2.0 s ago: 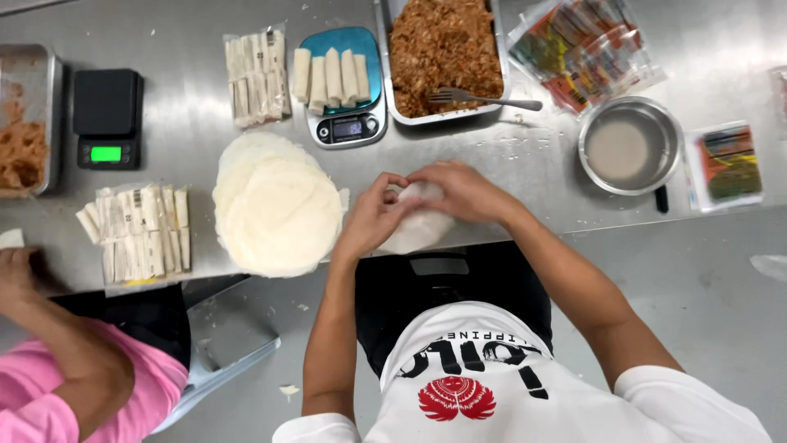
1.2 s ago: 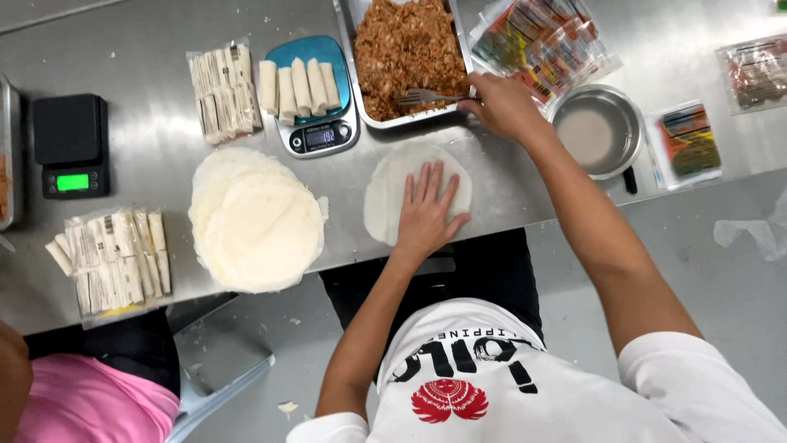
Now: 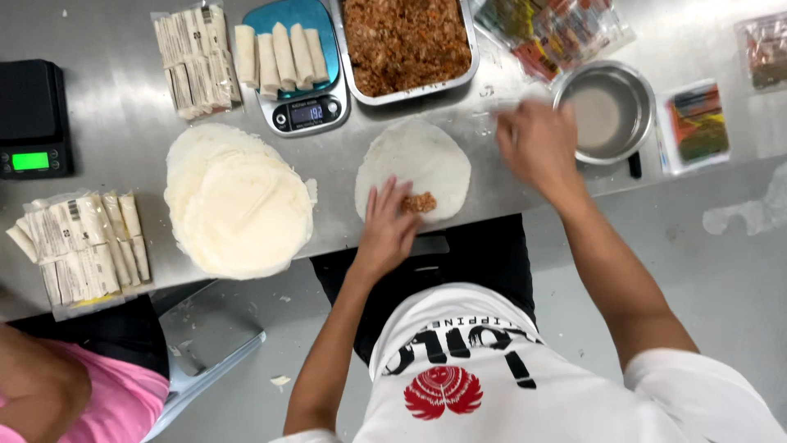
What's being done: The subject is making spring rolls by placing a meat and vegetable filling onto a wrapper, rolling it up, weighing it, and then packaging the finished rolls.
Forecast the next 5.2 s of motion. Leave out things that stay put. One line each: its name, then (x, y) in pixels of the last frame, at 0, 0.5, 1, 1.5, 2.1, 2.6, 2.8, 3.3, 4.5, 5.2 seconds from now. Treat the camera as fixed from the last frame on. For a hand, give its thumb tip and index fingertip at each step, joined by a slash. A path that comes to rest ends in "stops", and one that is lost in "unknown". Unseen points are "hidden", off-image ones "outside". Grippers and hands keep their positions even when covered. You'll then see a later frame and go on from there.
metal fork: (494, 114) (461, 79) stops
spring roll wrapper: (413, 175) (417, 162) (415, 162) (414, 154) (420, 149) (419, 140) (419, 151) (414, 157) (411, 146) (285, 50)
left hand: (422, 224)/(417, 222) (407, 194)/(410, 184) (422, 201)/(435, 181) (404, 192)/(418, 185) (411, 167)/(408, 166) (410, 164)/(411, 152) (408, 168)/(415, 160) (414, 173)/(419, 164) (398, 153)/(406, 138) (267, 162)/(248, 158)
right hand: (500, 122)/(502, 123) (447, 191)/(440, 186) (451, 193)/(437, 183) (433, 197)/(418, 188) (430, 182)/(430, 177) (434, 165)/(431, 154) (435, 171)/(430, 161) (420, 171)/(411, 137) (409, 139)/(406, 131) (415, 157)/(406, 142)

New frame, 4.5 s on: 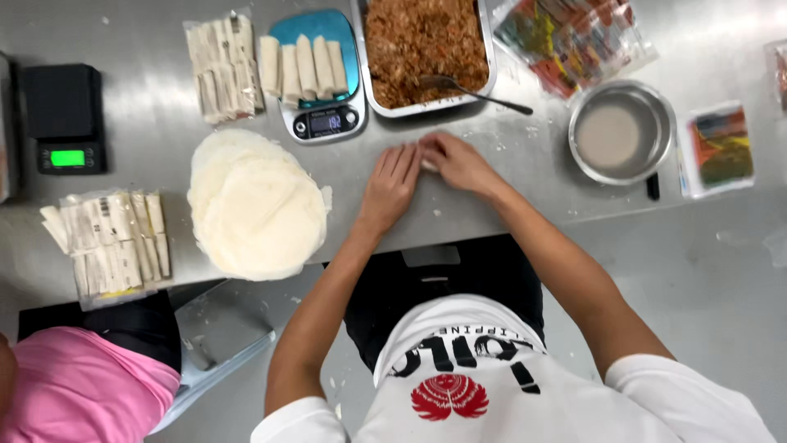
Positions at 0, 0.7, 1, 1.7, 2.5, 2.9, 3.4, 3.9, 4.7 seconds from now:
metal fork: (477, 95) (477, 95) (477, 95) (477, 95) (458, 174) (455, 208) (496, 97) stops
spring roll wrapper: (424, 161) (307, 66) stops
spring roll wrapper: hidden (261, 209) (291, 219) (419, 189) (420, 187) (418, 189) (416, 190) (418, 170) (419, 166)
left hand: (412, 167)/(420, 152) (285, 171)/(267, 166) (273, 203)/(271, 189) (364, 214)/(375, 198) (433, 232)/(392, 173) (433, 235)/(391, 176) (433, 236)/(392, 177) (415, 202)/(410, 199) (408, 204)/(420, 183)
right hand: (423, 153)/(420, 145) (428, 170)/(420, 156) (408, 220)/(401, 167) (428, 237)/(428, 223) (478, 184)/(470, 174) (476, 204)/(471, 204) (448, 143)/(447, 135) (450, 152)/(446, 134) (457, 194)/(443, 176)

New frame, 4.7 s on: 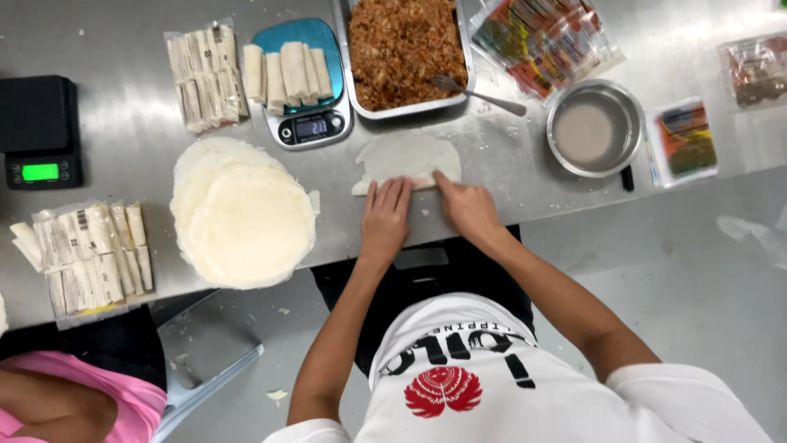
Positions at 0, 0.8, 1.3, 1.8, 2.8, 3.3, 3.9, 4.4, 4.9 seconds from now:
spring roll wrapper: (408, 165) (408, 164) (407, 174) (407, 163) (413, 164) (413, 169) (412, 160) (409, 149) (331, 159)
left hand: (399, 202)/(410, 181) (394, 201)/(411, 176) (409, 205)/(409, 180) (403, 172)/(404, 159) (410, 189)/(415, 174) (405, 185)/(416, 170) (402, 161)/(398, 157) (400, 153)/(406, 149) (352, 151)/(353, 143)
right hand: (446, 191)/(432, 174) (423, 192)/(418, 191) (400, 161)/(404, 156) (413, 178)/(418, 173) (539, 135)/(594, 104) (412, 172)/(407, 139) (419, 160)/(424, 155) (420, 150)/(414, 146) (404, 152)/(398, 142)

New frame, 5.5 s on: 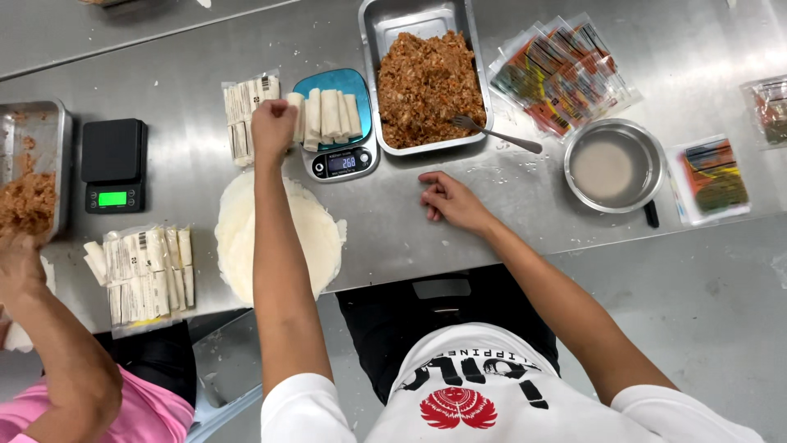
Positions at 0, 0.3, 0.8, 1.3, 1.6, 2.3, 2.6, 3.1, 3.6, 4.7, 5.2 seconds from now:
metal fork: (497, 134) (497, 134) (497, 134) (497, 134) (497, 134) (478, 133) (470, 236) (509, 157) (474, 133) stops
spring roll wrapper: hidden hidden (283, 244) (433, 227) (444, 221) (445, 223) (442, 218) (444, 221) (447, 207) (449, 210) (451, 212)
left hand: (293, 107)/(287, 104) (293, 117)/(300, 104) (265, 249)/(269, 249) (385, 239)/(399, 231) (429, 225)/(432, 210) (473, 236)/(456, 193) (443, 266)/(406, 209) (437, 265)/(434, 261) (441, 248)/(445, 238) (442, 244)/(448, 222) (446, 240)/(459, 230)
right hand: (424, 195)/(419, 178) (423, 196)/(418, 180) (424, 201)/(417, 188) (476, 224)/(462, 214) (467, 181)/(475, 160) (485, 130)/(483, 130) (494, 249)/(489, 245) (513, 169)/(509, 164) (457, 249)/(452, 241) (460, 244)/(447, 235) (461, 224)/(459, 214)

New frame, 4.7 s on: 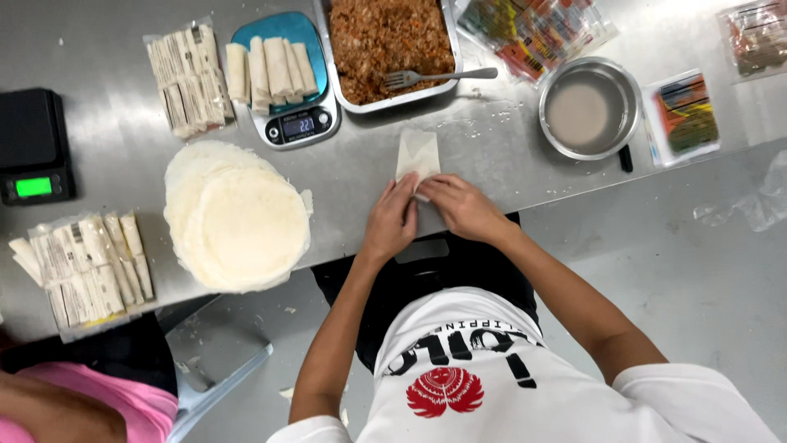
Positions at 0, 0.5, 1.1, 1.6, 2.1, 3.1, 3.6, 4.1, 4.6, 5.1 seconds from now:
spring roll wrapper: (418, 164) (421, 165) (419, 159) (423, 148) (423, 159) (419, 162) (416, 154) (414, 145) (391, 158) (255, 51)
left hand: (414, 201)/(419, 177) (418, 197)/(430, 185) (409, 178)/(407, 174) (418, 151)/(416, 150) (410, 185)/(417, 164) (412, 177)/(416, 169) (412, 172)/(418, 163) (411, 163)/(416, 153) (379, 167)/(382, 157) (203, 54)/(204, 54)
right hand: (433, 200)/(418, 191) (432, 177)/(430, 167) (429, 178)/(426, 174) (427, 153)/(431, 148) (447, 181)/(443, 173) (423, 161)/(413, 138) (432, 174)/(427, 167) (425, 158)/(418, 151) (411, 157)/(399, 150) (414, 167)/(405, 149)

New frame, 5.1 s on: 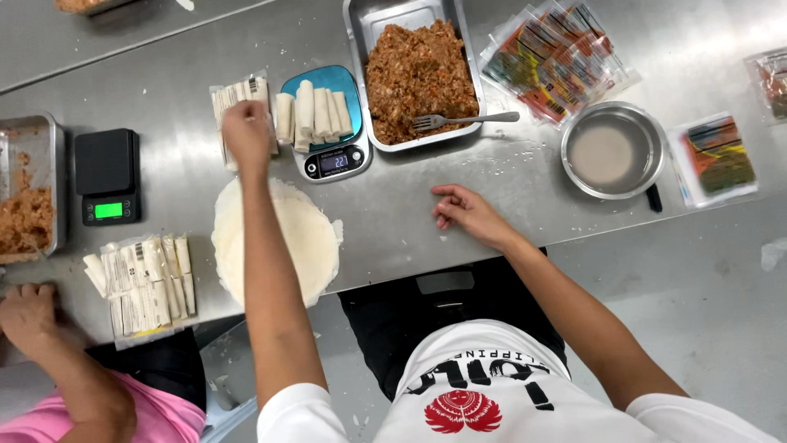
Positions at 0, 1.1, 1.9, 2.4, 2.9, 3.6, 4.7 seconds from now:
clear pack of spring rolls: (243, 119) (718, 184) (785, 109) (778, 116) stops
printed plastic bag: (770, 85) (770, 85) (770, 85) outside outside outside outside
printed plastic bag: (583, 81) (583, 81) (583, 81) (583, 81) (583, 81) outside (372, 207)
left hand: (261, 106)/(262, 106) (501, 247)/(499, 222) (466, 227)/(469, 221) (480, 252)/(473, 238) (482, 245)/(475, 234) (407, 232)/(401, 208) (289, 104)/(277, 88)
right hand: (440, 207)/(432, 190) (753, 184)/(782, 163) outside outside outside (563, 6)/(556, 20) (312, 98)/(312, 79)

